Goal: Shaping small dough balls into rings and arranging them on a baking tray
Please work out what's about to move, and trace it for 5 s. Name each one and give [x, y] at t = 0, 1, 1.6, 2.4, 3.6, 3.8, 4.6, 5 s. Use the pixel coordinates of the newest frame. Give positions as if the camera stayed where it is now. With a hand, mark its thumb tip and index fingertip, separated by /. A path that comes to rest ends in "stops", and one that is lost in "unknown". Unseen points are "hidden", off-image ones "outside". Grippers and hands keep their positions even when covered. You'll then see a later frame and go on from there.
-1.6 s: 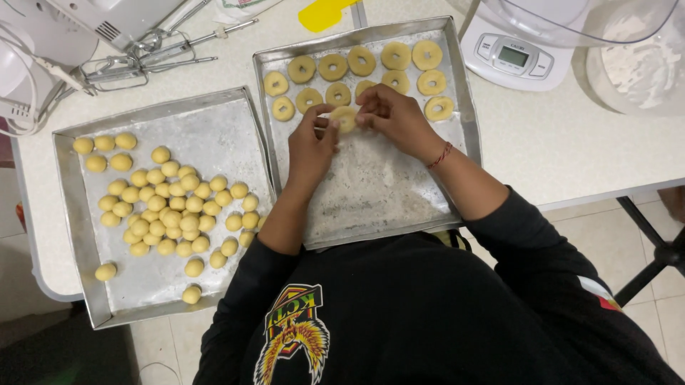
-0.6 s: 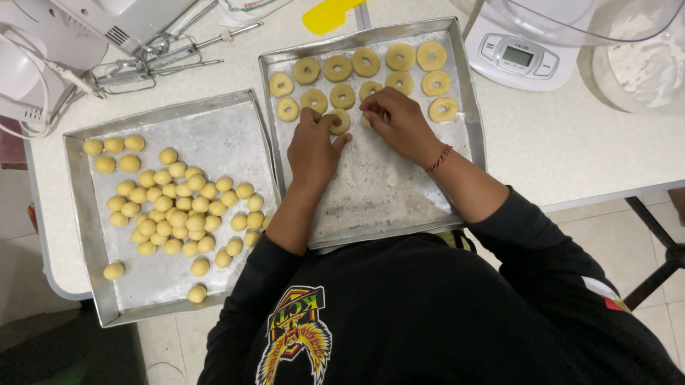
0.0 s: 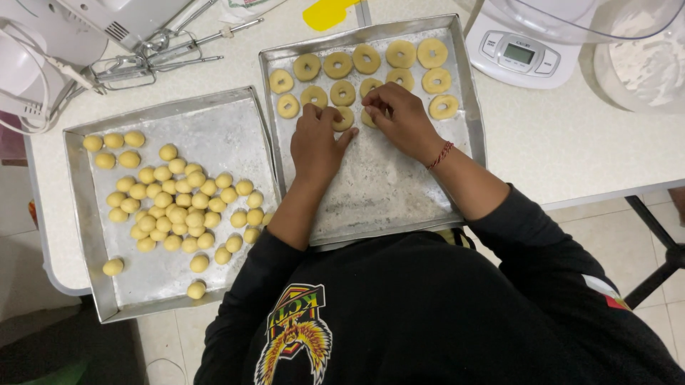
small yellow dough piece: [244, 187] [244, 187] [298, 175] [369, 159] hidden hidden [367, 160] [366, 141]
left hand: [352, 133]/[339, 123] [308, 118]/[295, 94] [247, 194]/[245, 180] [371, 165]/[371, 153] [288, 119]/[287, 107] [288, 119]/[287, 109] [335, 129]/[334, 119] [372, 146]/[360, 142]
right hand: [368, 108]/[367, 103] [368, 108]/[367, 102] [370, 111]/[368, 106] [374, 104]/[374, 100] [301, 146]/[307, 112] [304, 150]/[303, 113] [373, 163]/[365, 144] [365, 150]/[364, 109]

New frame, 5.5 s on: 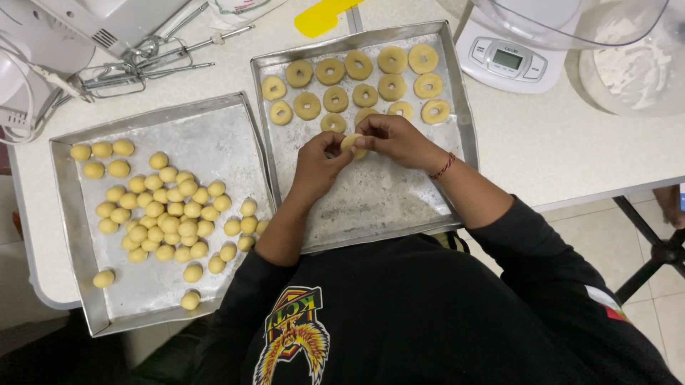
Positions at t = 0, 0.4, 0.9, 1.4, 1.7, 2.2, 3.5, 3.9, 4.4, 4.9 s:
small yellow dough piece: [353, 145] [351, 141] [352, 135] [355, 140] [349, 134] [353, 143] [353, 139] [351, 138] [350, 135] [350, 130]
left hand: [357, 149]/[349, 146] [355, 141]/[349, 140] [354, 140]/[349, 138] [354, 146]/[352, 143] [349, 138]/[346, 133] [355, 152]/[351, 147] [348, 139]/[344, 134] [350, 139]/[351, 138] [346, 136]/[342, 135] [352, 133]/[349, 126]

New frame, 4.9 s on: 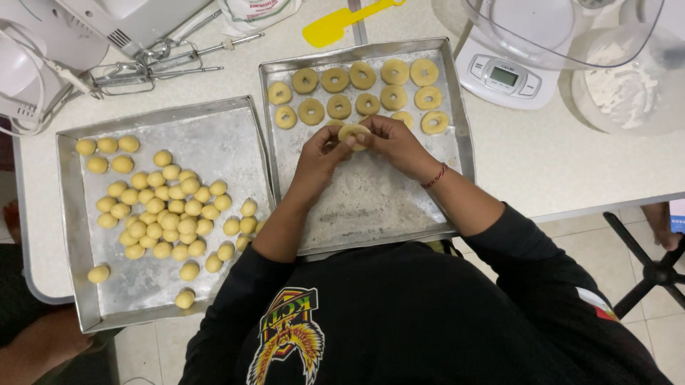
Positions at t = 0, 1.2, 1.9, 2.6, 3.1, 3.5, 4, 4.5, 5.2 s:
left hand: [357, 138]/[354, 133] [334, 126]/[346, 127] [356, 151]/[340, 118] [353, 137]/[347, 123] [358, 143]/[342, 125] [353, 144]/[340, 124] [353, 144]/[337, 120] [348, 139]/[341, 123] [346, 133]/[349, 123]
right hand: [357, 137]/[356, 136] [354, 145]/[353, 136] [354, 146]/[354, 128] [357, 133]/[353, 117] [355, 139]/[350, 129] [368, 120]/[357, 123] [355, 142]/[359, 131] [360, 135]/[354, 126] [359, 132]/[354, 119]

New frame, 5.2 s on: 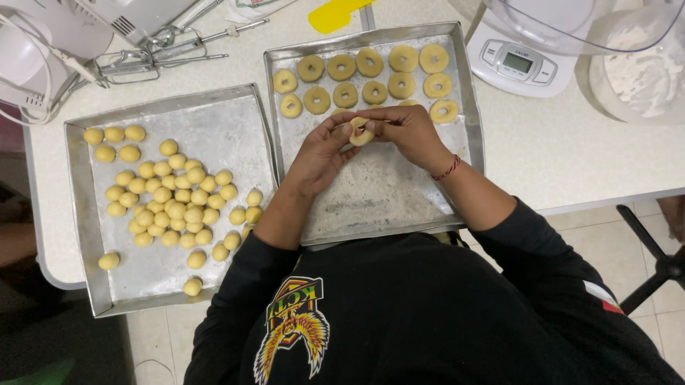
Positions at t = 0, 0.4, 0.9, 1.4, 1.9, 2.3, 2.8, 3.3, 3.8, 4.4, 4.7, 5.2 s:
small yellow dough piece: [361, 130] [361, 131] [356, 130] [302, 124] [300, 123] [308, 119] stops
small yellow dough piece: [224, 178] [224, 178] [224, 178] [224, 178] [224, 178] [224, 178] [224, 178] [224, 178] [224, 178] [224, 178] [224, 178] [243, 167]
left hand: [351, 125]/[355, 114] [347, 124]/[350, 115] [353, 128]/[345, 122] [297, 117]/[295, 113] [292, 124]/[286, 115] [303, 133]/[301, 124] [315, 134]/[307, 123] [311, 132]/[302, 126] [302, 136]/[295, 111] [295, 132]/[292, 116] [290, 132]/[295, 115] [218, 171]/[213, 156]
right hand: [364, 123]/[360, 110] [360, 130]/[359, 113] [358, 140]/[358, 108] [368, 124]/[367, 110] [364, 127]/[363, 125] [363, 131]/[363, 128] [349, 132]/[348, 131] [322, 123]/[322, 123] [321, 122]/[318, 116] [308, 132]/[311, 119] [304, 131]/[310, 122] [383, 146]/[383, 141]

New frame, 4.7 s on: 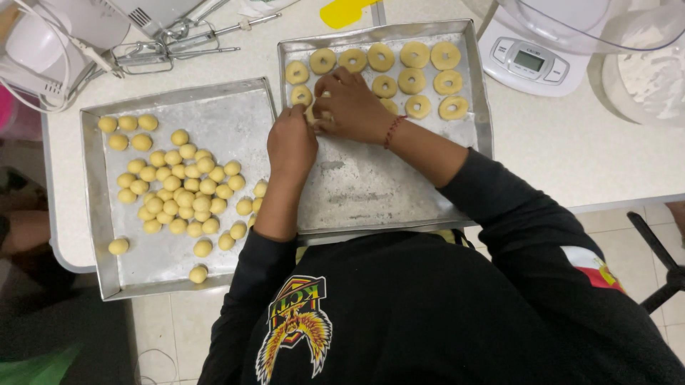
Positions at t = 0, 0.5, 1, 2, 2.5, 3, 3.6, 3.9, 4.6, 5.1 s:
small yellow dough piece: [232, 168] [251, 160] [271, 151] hidden hidden hidden [373, 119] [368, 122] [369, 122] [369, 113]
left hand: [300, 128]/[305, 111] [229, 163]/[224, 149] [284, 160]/[268, 140] [310, 129]/[303, 113] [309, 128]/[301, 112] [337, 126]/[334, 115] [381, 128]/[376, 115] [379, 126]/[337, 95] [374, 124]/[368, 125] [366, 118]/[365, 121]
right hand: [314, 126]/[319, 117] [392, 143]/[392, 137] [393, 159]/[391, 151] [320, 145]/[316, 111] [316, 152]/[313, 105] [332, 123]/[342, 76] [390, 70]/[377, 82] [367, 125]/[368, 119] stops

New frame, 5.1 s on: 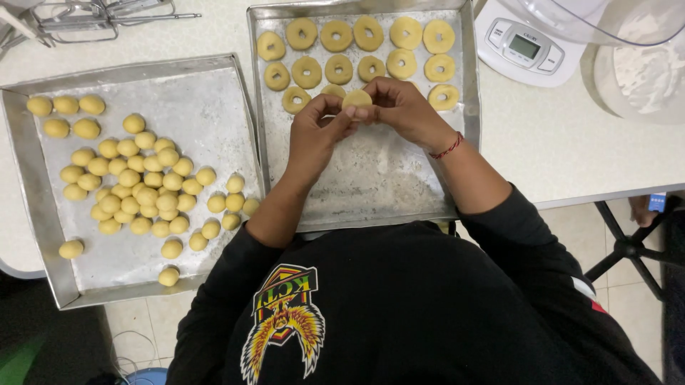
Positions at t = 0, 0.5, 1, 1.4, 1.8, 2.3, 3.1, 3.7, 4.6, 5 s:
small yellow dough piece: [356, 102] [352, 109] [358, 111] [353, 99] [356, 107] [354, 101] [355, 109] [356, 107] [355, 109] [354, 115]

